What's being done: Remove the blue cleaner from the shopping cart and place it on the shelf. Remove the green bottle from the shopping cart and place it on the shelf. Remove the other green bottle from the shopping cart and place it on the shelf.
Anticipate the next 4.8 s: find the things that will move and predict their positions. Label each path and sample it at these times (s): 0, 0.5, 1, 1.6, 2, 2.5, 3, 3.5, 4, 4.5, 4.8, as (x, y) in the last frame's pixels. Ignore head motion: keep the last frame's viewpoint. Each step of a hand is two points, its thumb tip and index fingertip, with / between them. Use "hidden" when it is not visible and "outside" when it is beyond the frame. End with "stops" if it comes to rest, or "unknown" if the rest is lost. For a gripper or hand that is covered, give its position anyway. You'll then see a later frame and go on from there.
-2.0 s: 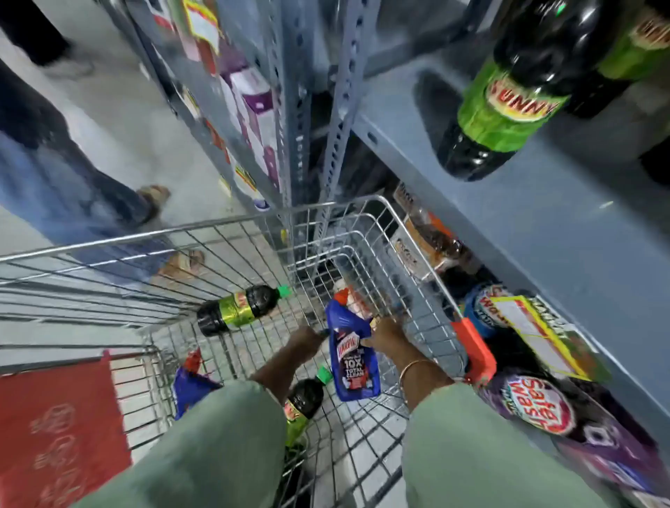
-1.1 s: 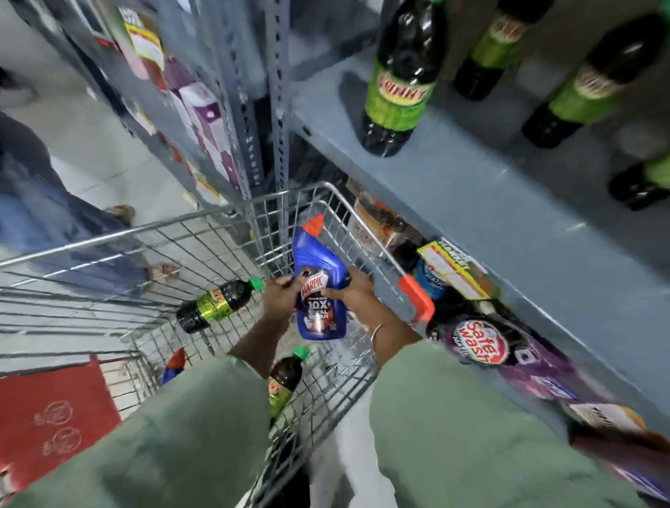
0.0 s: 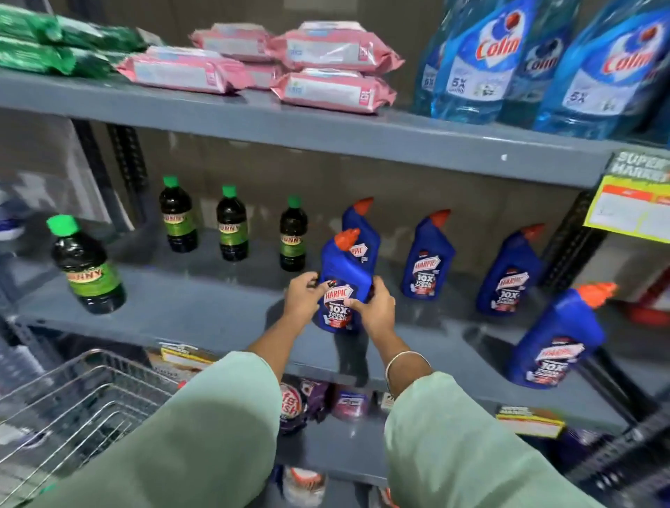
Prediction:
blue Harpic cleaner bottle: (342, 285) (341, 281) (348, 298) stops
dark Sunny bottle with green cap and label: outside outside outside outside outside (38, 424) (147, 274) (187, 257) (181, 261) stops
left hand: (324, 290)/(323, 283) (309, 291)/(303, 283) (65, 416)/(70, 440) outside outside (75, 450)/(44, 452) (168, 312)/(144, 300) (203, 295)/(182, 284) (104, 349)/(67, 341) outside outside
right hand: (344, 303)/(363, 283) (337, 288)/(377, 264) (122, 367)/(148, 330) outside outside (21, 419)/(66, 384) (132, 274)/(163, 247) (176, 256)/(199, 232) (107, 252)/(153, 219) outside/(37, 419) outside/(56, 501)

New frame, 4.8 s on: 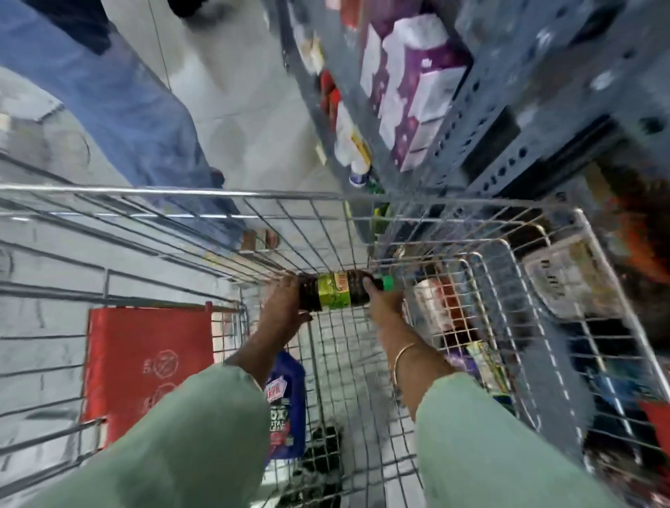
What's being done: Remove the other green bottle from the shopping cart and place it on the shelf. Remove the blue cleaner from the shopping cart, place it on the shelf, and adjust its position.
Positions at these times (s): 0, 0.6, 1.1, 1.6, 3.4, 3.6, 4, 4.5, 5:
blue Harpic cleaner bottle: (285, 403) (285, 403) hidden hidden (278, 400) (280, 397) (328, 348) outside hidden
dark Sunny bottle with green cap and label: (339, 290) (365, 286) outside hidden hidden hidden hidden hidden hidden
left hand: (311, 315)/(303, 280) (344, 321)/(327, 283) (659, 353)/(592, 280) outside unknown
right hand: (362, 277)/(383, 294) (373, 268)/(391, 271) outside unknown

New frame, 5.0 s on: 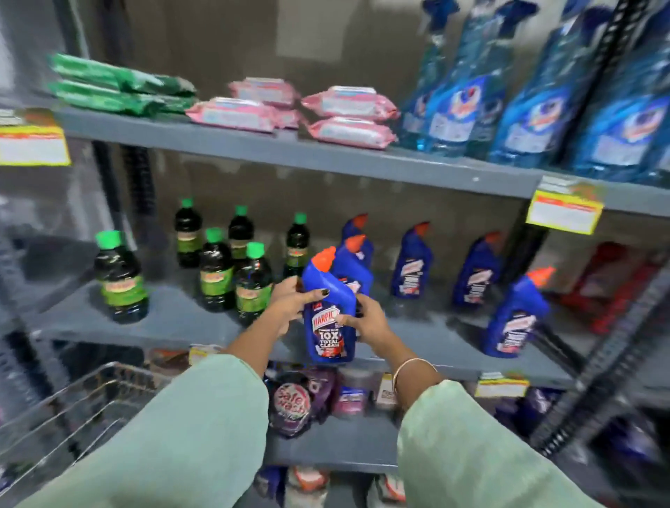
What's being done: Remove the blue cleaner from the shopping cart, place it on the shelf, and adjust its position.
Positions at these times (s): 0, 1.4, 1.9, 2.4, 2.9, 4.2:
blue Harpic cleaner bottle: (353, 271) (353, 271) (353, 271) (353, 271) (353, 271) (355, 300)
blue Harpic cleaner bottle: (329, 311) (431, 303) (437, 310) stops
left hand: (327, 295)/(319, 286) (415, 333)/(403, 323) (421, 340)/(408, 330) (421, 339)/(409, 328) (406, 339)/(392, 324) (337, 318)/(332, 317)
right hand: (338, 322)/(343, 307) (434, 327)/(433, 318) (440, 331)/(438, 323) (440, 331)/(438, 322) (444, 336)/(456, 329) (359, 315)/(364, 308)

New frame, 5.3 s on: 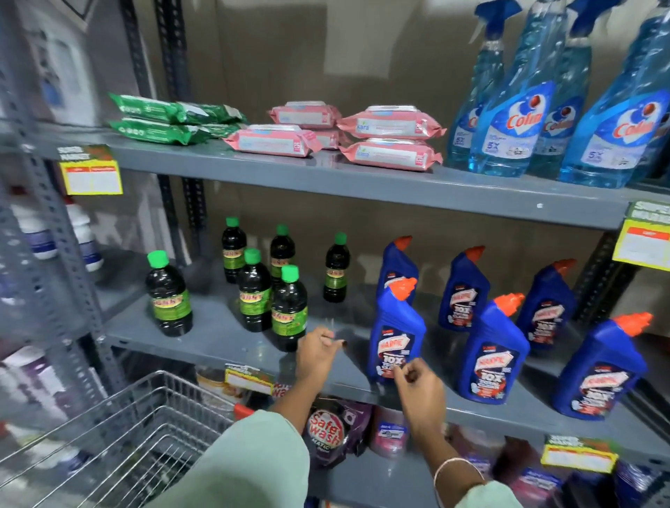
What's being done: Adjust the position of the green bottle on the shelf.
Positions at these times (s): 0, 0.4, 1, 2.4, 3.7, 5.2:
dark Sunny bottle with green cap and label: (254, 292) (254, 292) (254, 292) (254, 292) (243, 307) (244, 307)
dark Sunny bottle with green cap and label: (289, 310) (289, 310) (304, 316) (306, 318) stops
left hand: (338, 343)/(330, 339) (284, 323)/(264, 303) (304, 333)/(297, 316) (285, 309)/(279, 305) (237, 303)/(231, 290) (235, 305)/(229, 290)
right hand: (388, 367)/(398, 383) (294, 356)/(311, 339) (291, 349)/(314, 329) (287, 354)/(305, 352) (226, 333)/(250, 315) (229, 335)/(249, 311)

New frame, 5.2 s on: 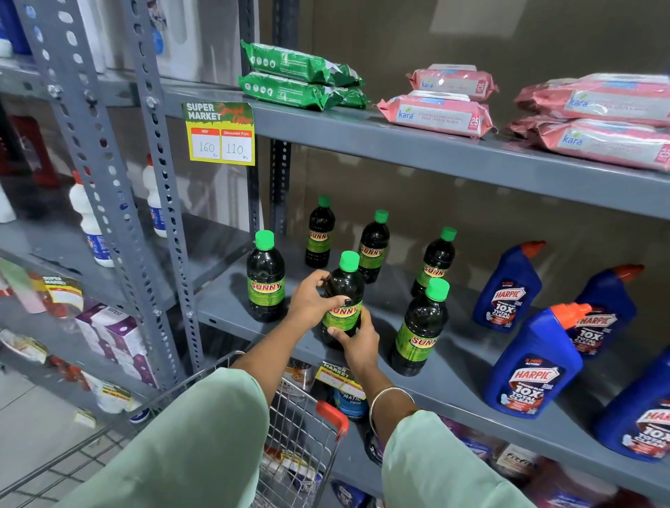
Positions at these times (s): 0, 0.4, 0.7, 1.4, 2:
left hand: (343, 300)/(333, 282) (343, 302)/(334, 281) (345, 302)/(333, 278) (269, 289)/(254, 264) (260, 291)/(255, 263)
right hand: (330, 331)/(349, 307) (328, 331)/(349, 308) (328, 332)/(354, 307) (268, 321)/(291, 300) (262, 308)/(281, 295)

